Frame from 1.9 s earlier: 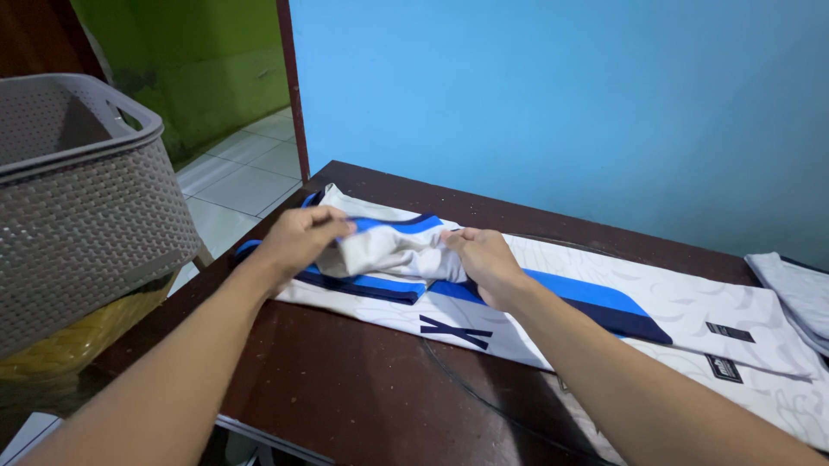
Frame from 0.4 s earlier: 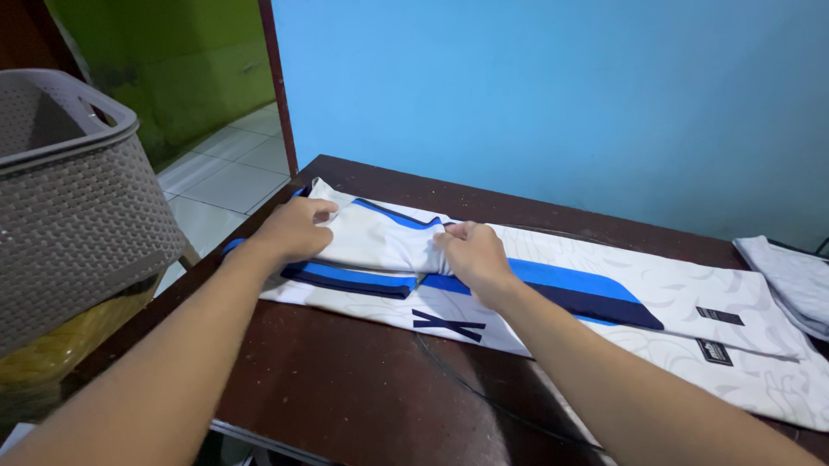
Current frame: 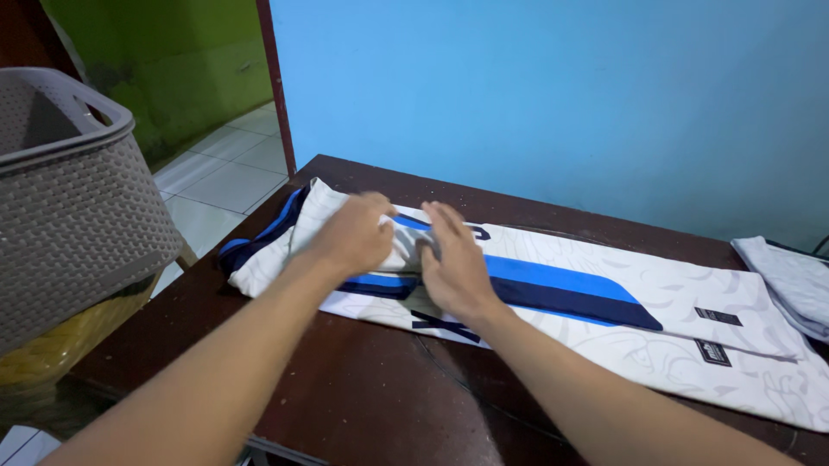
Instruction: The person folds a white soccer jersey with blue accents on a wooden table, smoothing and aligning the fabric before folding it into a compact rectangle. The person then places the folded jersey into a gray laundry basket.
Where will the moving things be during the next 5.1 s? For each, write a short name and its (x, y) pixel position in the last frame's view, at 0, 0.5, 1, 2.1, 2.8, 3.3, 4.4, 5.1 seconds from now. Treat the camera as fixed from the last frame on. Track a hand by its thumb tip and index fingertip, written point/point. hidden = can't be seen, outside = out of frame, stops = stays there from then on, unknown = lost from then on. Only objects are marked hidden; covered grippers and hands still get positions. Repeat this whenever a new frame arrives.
white jersey with blue trim: (505, 290) (511, 287) (513, 287) (510, 287) (510, 288) (512, 288) (493, 289) (478, 285)
left hand: (383, 229)/(388, 215) (378, 245)/(367, 216) (391, 238)/(382, 205) (323, 234)/(338, 207) (401, 246)/(403, 223) (378, 232)/(369, 203) (493, 260)/(485, 229) (483, 258)/(476, 227)
right hand: (427, 244)/(430, 209) (419, 260)/(430, 235) (421, 259)/(432, 231) (418, 262)/(434, 232) (419, 264)/(432, 236) (418, 262)/(433, 234) (623, 283)/(626, 274) (723, 313)/(776, 343)

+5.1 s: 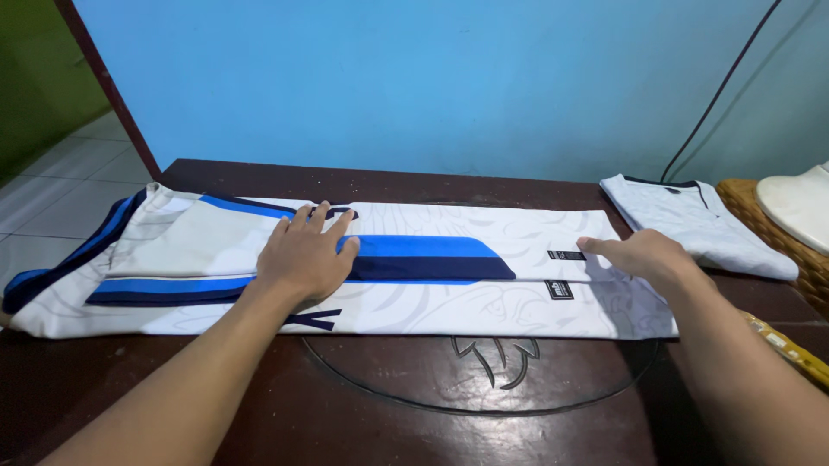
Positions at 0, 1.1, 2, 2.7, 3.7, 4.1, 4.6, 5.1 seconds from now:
white jersey with blue trim: (363, 269) (342, 281) (330, 279) (356, 276) (400, 274) (363, 274) (360, 275) (375, 305)
left hand: (354, 241)/(347, 210) (371, 204)/(369, 233) (401, 258)/(391, 208) (327, 255)/(312, 225) (314, 188)/(346, 202) (303, 246)/(295, 219) (299, 233)/(314, 196) (379, 277)/(379, 234)
right hand: (582, 249)/(626, 266) (406, 237)/(397, 224) (445, 242)/(465, 211) (531, 236)/(546, 247) (380, 142)/(385, 157) (360, 212)/(357, 204) (351, 254)/(392, 212) (397, 228)/(403, 192)

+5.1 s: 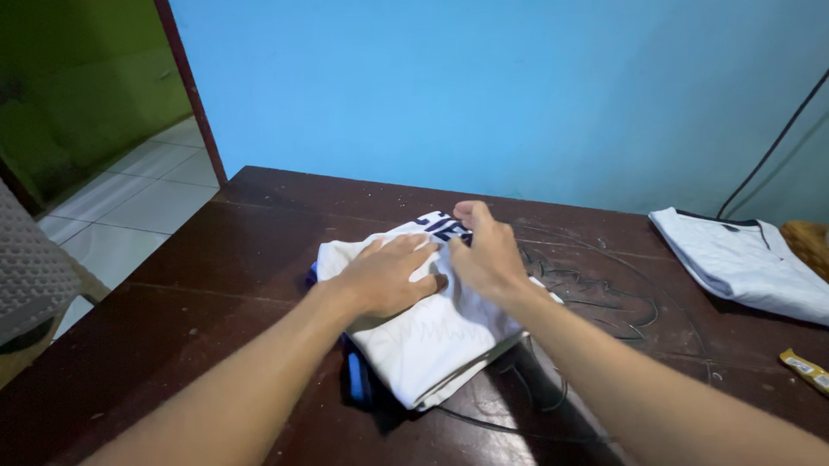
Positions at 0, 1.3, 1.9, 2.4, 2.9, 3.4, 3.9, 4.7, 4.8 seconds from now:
white jersey with blue trim: (427, 311) (456, 296) (460, 293) (453, 285) (490, 160) (467, 285) (468, 303) stops
left hand: (434, 284)/(434, 242) (410, 273)/(363, 241) (394, 252)/(374, 253) (382, 238)/(384, 254) (378, 159)/(402, 162) (395, 249)/(397, 250) (406, 248)/(402, 252) (447, 267)/(413, 229) (448, 268)/(417, 232)
right hand: (455, 238)/(462, 204) (506, 255)/(517, 239) (516, 264)/(523, 274) (520, 241)/(517, 255) (557, 197)/(544, 185) (530, 259)/(539, 246) (527, 260)/(530, 237) (473, 261)/(510, 232) (473, 264)/(508, 234)

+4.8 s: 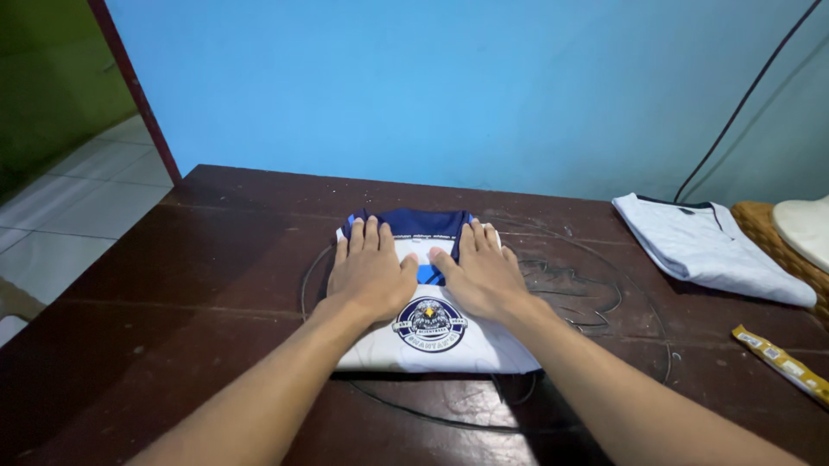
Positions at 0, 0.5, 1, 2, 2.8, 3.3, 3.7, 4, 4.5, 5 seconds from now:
white jersey with blue trim: (431, 293) (432, 285) (429, 283) (429, 278) (667, 185) (813, 143) (763, 174) (537, 240) stops
left hand: (412, 257)/(380, 222) (349, 263)/(318, 252) (358, 240)/(337, 235) (351, 254)/(335, 253) (526, 208)/(528, 193) (666, 189)/(665, 156) (600, 222)/(605, 197) (528, 237)/(546, 221) (387, 264)/(398, 248) (166, 226)/(188, 218)
right hand: (436, 251)/(470, 220) (500, 266)/(523, 257) (493, 250)/(510, 239) (489, 253)/(507, 259) (656, 204)/(669, 196) (811, 169)/(820, 157) (741, 204)/(749, 194) (623, 238)/(622, 228) (484, 275)/(478, 261) (313, 238)/(301, 228)

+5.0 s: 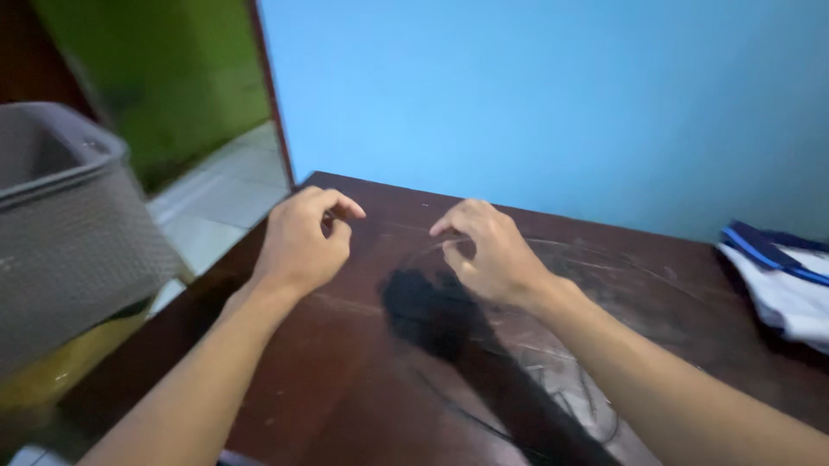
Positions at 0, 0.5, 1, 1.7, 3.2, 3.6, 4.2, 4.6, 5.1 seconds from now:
gray plastic laundry basket: (65, 227) (65, 227) outside (119, 207) (367, 132) (356, 130) (352, 129) (356, 130) (383, 132)
crumpled white garment: hidden hidden hidden (321, 166) (321, 166) (321, 166) (307, 170) (349, 174) (429, 191)
left hand: (340, 220)/(356, 216) outside outside outside (277, 238)/(238, 187) (274, 238)/(226, 190) (277, 235)/(224, 193) (287, 229)/(235, 190) (294, 227)/(257, 186)
right hand: (450, 247)/(440, 237) (166, 206)/(158, 193) (33, 172)/(73, 192) (299, 147)/(308, 153) (495, 206)/(511, 186) (447, 183)/(459, 142) (337, 207)/(334, 166) (400, 190)/(394, 167) (492, 206)/(486, 182)

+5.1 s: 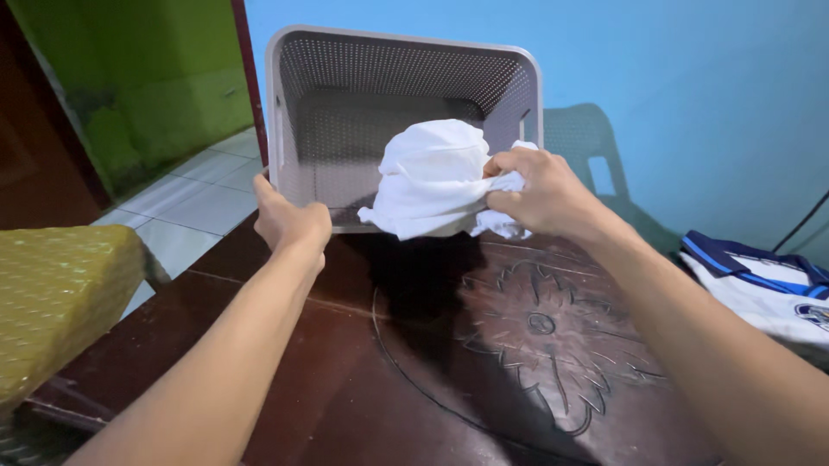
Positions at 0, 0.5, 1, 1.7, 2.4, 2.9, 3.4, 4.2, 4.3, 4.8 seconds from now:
gray plastic laundry basket: (402, 129) (403, 130) (404, 125) (408, 128) (406, 128) (388, 179) (380, 186) (168, 162) (97, 171) outside
crumpled white garment: (440, 184) (448, 238) (476, 305) (491, 316) (484, 326) stops
left hand: (312, 215)/(279, 175) (305, 212)/(277, 176) (312, 205)/(272, 167) (316, 201)/(292, 162) (313, 200)/(291, 158) (266, 164)/(275, 151) (260, 138)/(275, 162) outside outside outside
right hand: (496, 199)/(490, 178) (497, 282)/(488, 257) (407, 227)/(435, 170) (451, 240)/(429, 201) (518, 168)/(546, 139) (513, 168)/(506, 161) (506, 145)/(508, 157) (325, 115)/(320, 139) (273, 122)/(273, 139) (79, 192)/(81, 186)

